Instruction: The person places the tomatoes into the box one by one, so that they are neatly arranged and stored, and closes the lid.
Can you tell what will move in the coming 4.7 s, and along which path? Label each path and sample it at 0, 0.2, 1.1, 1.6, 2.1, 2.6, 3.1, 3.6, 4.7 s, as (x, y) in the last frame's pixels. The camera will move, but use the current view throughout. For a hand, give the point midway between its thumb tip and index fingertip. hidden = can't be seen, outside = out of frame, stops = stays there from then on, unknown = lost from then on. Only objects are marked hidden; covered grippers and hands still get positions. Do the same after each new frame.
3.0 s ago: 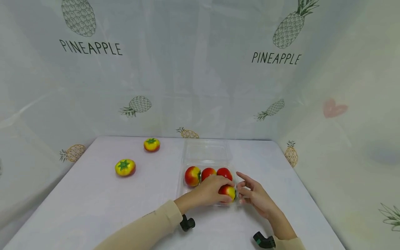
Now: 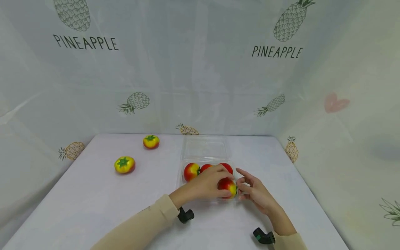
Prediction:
red and yellow tomato: (125, 165) (125, 165) (125, 165) (125, 165) (125, 165) (126, 164) (126, 162) (134, 159) (182, 165)
left hand: (234, 190) (229, 186) (140, 156) (122, 161) (119, 166) (121, 165) (122, 163) (131, 159) (181, 166)

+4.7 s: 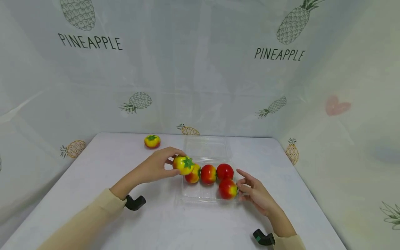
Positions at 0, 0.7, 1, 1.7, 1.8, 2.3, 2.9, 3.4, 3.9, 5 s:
red and yellow tomato: (183, 165) (204, 181) (208, 185) (211, 187) stops
left hand: (183, 166) (207, 184) (212, 187) (217, 191) (217, 191) (217, 193) (217, 193) (208, 179) (183, 155) (144, 142)

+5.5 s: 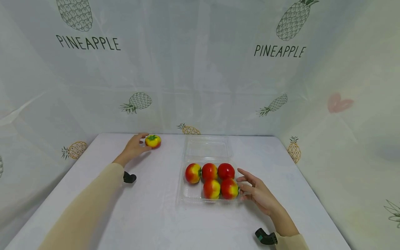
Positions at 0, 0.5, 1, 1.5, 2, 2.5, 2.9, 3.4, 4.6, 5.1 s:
red and yellow tomato: (153, 142) (153, 141) (154, 142) (155, 141) (163, 143) (172, 151) (181, 168) (189, 182) (193, 189) (193, 190)
left hand: (148, 141) (149, 141) (150, 141) (154, 140) (163, 142) (172, 152) (183, 169) (192, 184) (198, 192) (198, 192)

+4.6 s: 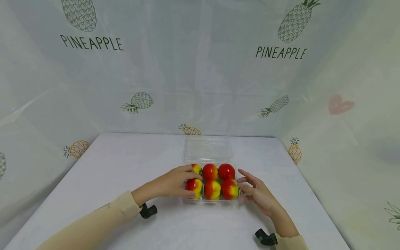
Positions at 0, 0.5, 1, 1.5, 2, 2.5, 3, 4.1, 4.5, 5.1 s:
left hand: (199, 191) (199, 192) (199, 194) (199, 193) (198, 191) (198, 192) (199, 192) (182, 146) (183, 144) (184, 143)

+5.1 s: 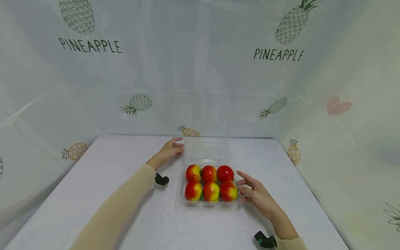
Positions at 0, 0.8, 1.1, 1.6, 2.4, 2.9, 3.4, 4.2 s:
clear plastic box lid: (207, 149) (206, 144) (207, 140) (210, 139) (212, 145) (212, 152) (212, 164) (211, 181)
left hand: (183, 144) (182, 138) (182, 136) (183, 137) (183, 147) (180, 161) (179, 173) (177, 192)

